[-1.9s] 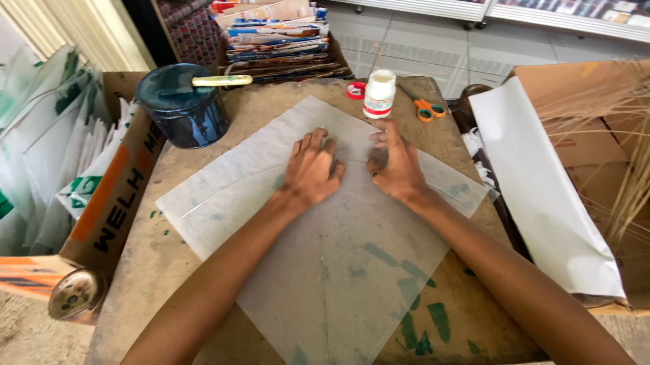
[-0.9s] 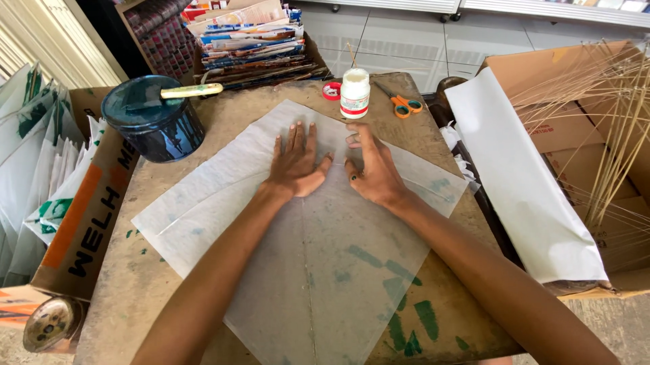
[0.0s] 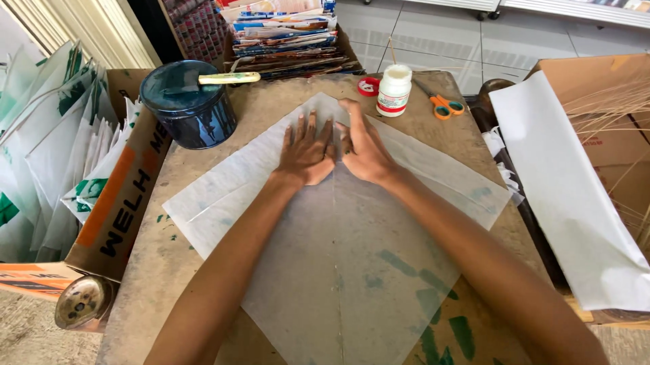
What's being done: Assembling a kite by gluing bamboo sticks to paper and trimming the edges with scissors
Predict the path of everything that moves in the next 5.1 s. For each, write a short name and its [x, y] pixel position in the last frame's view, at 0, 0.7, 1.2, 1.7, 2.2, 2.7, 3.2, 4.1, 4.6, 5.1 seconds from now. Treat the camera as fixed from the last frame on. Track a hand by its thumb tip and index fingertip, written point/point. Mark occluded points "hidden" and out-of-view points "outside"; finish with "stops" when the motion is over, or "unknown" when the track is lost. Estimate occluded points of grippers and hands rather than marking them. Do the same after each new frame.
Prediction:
white paper kite with bamboo frame: [336, 228] [335, 232] [337, 231] [337, 234] [332, 232] [331, 228] [331, 228] [343, 221] [344, 213] [354, 209]
left hand: [334, 147]/[331, 123] [317, 151]/[309, 125] [330, 175]/[324, 152] [297, 178]/[288, 154] [380, 147]/[388, 137] [395, 141]/[408, 136] [401, 135]/[404, 134] [408, 105]/[413, 107] [417, 105]/[435, 98] [418, 131]/[436, 107]
right hand: [345, 136]/[338, 101] [363, 149]/[358, 118] [346, 167]/[340, 132] [386, 166]/[385, 129] [413, 154]/[422, 113] [417, 151]/[422, 114] [430, 151]/[428, 114] [473, 127]/[458, 84] [497, 115]/[492, 58] [491, 118]/[490, 69]

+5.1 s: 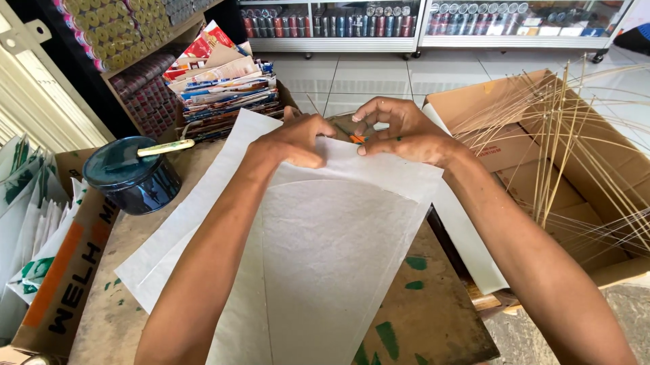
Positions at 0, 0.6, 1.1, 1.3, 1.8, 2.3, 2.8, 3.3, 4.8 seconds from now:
white paper kite with bamboo frame: [274, 243] [289, 227] [295, 229] [288, 239] [243, 252] [93, 215] [76, 253] [61, 286] [290, 284]
left hand: [320, 169]/[335, 147] [319, 114]/[320, 119] [301, 78]/[301, 87] [282, 67]/[292, 78] outside/[192, 17] outside/[113, 8] unknown
right hand: [360, 153]/[351, 118] [384, 104]/[376, 67] [337, 90]/[330, 69] [321, 84]/[315, 44] [240, 40]/outside [186, 95]/[217, 13] [211, 109]/[220, 55] [244, 147]/[248, 87] [294, 155]/[289, 99]

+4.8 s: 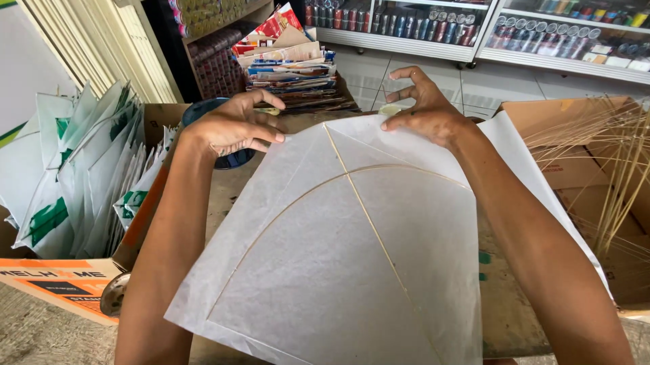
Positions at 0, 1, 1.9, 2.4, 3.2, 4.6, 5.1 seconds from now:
white paper kite with bamboo frame: [364, 243] [332, 252] [331, 246] [330, 247] [328, 247] [322, 256] [320, 255]
left hand: [282, 138]/[287, 110] [294, 156]/[302, 148] [305, 143]/[304, 134] [306, 141]/[298, 134] [289, 149]/[292, 138] [269, 168]/[258, 151] [257, 186]/[254, 167]
right hand: [385, 130]/[389, 80] [384, 162]/[379, 128] [384, 169]/[377, 144] [383, 168]/[377, 144] [392, 169]/[384, 146] [376, 174]/[368, 151] [374, 174]/[367, 152]

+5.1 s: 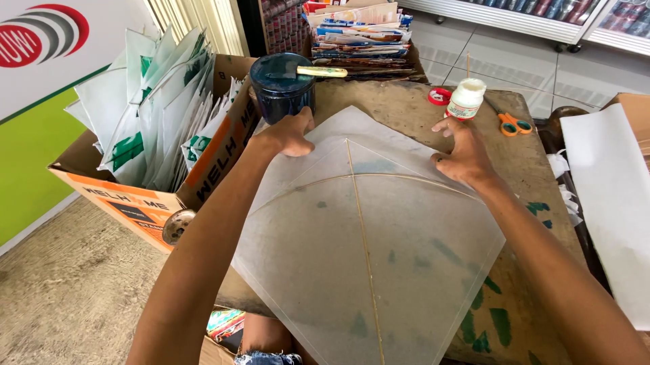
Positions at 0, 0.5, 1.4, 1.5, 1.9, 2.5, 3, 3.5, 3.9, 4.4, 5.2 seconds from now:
left hand: [310, 149]/[310, 130] [339, 142]/[332, 123] [386, 174]/[383, 146] [391, 176]/[389, 147] [435, 204]/[430, 162] [436, 203]/[431, 162] [437, 203]/[431, 162] [428, 204]/[420, 157] [429, 204]/[421, 157] [428, 200]/[419, 158] [378, 170]/[377, 147]
right hand: [436, 157]/[433, 131] [396, 165]/[388, 141] [446, 167]/[443, 142] [468, 168]/[467, 139] [484, 170]/[487, 142] [498, 153]/[507, 137] [499, 165]/[506, 147] [443, 166]/[439, 148] [447, 158]/[446, 140] [445, 168]/[445, 150] [417, 173]/[416, 150]

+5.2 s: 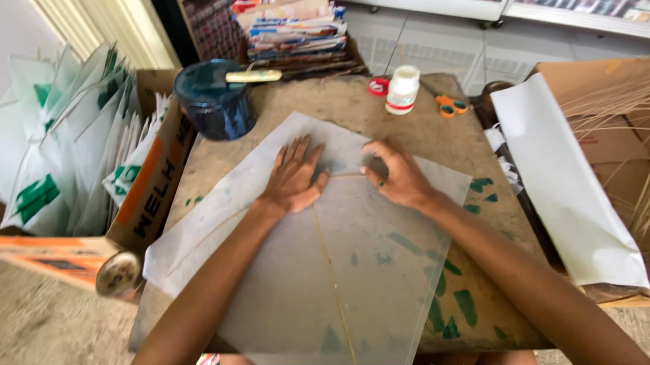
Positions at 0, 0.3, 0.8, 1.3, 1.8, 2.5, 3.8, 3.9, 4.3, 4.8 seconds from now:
white paper kite with bamboo frame: [319, 241] [318, 238] [321, 237] [322, 234] [325, 238] [322, 239] [321, 239] [318, 240] [312, 245] [308, 251]
left hand: [327, 173]/[323, 148] [329, 175]/[318, 148] [328, 172]/[310, 145] [319, 164]/[302, 140] [281, 188]/[269, 170] [287, 191]/[283, 187] [280, 186]/[277, 182] [276, 188]/[274, 185] [272, 195]/[268, 191] [266, 199]/[264, 196]
right hand: [365, 170]/[361, 147] [364, 169]/[358, 149] [364, 171]/[357, 151] [357, 171]/[357, 153] [359, 176]/[355, 158] [348, 181]/[341, 173] [345, 181]/[327, 166] [341, 181]/[323, 167] [334, 183]/[317, 169] [328, 186]/[310, 173]

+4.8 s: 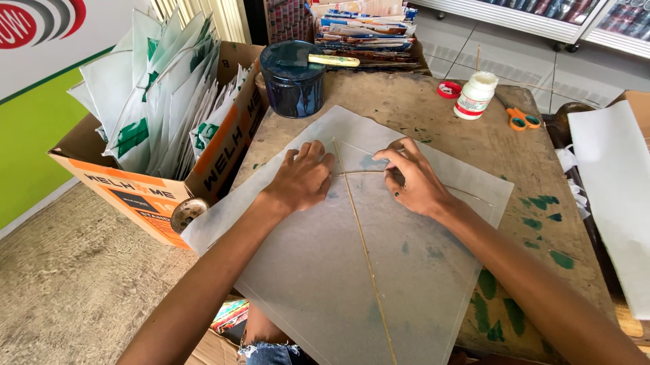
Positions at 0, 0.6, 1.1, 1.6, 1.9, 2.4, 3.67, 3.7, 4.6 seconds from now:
white paper kite with bamboo frame: [357, 233] [357, 233] [355, 230] [355, 227] [354, 223] [354, 228] [342, 237] [342, 237] [348, 238]
left hand: [327, 177]/[324, 174] [333, 178]/[328, 174] [380, 168]/[367, 140] [386, 170]/[377, 136] [390, 172]/[385, 140] [378, 177]/[373, 169] [371, 182]/[368, 178] [370, 182]/[368, 178] [379, 184]/[376, 180]
right hand: [389, 176]/[374, 160] [389, 176]/[374, 159] [401, 174]/[393, 159] [408, 170]/[399, 158] [411, 171]/[402, 155] [412, 178]/[404, 168] [404, 187]/[394, 175] [404, 187]/[394, 175] [410, 191]/[400, 175]

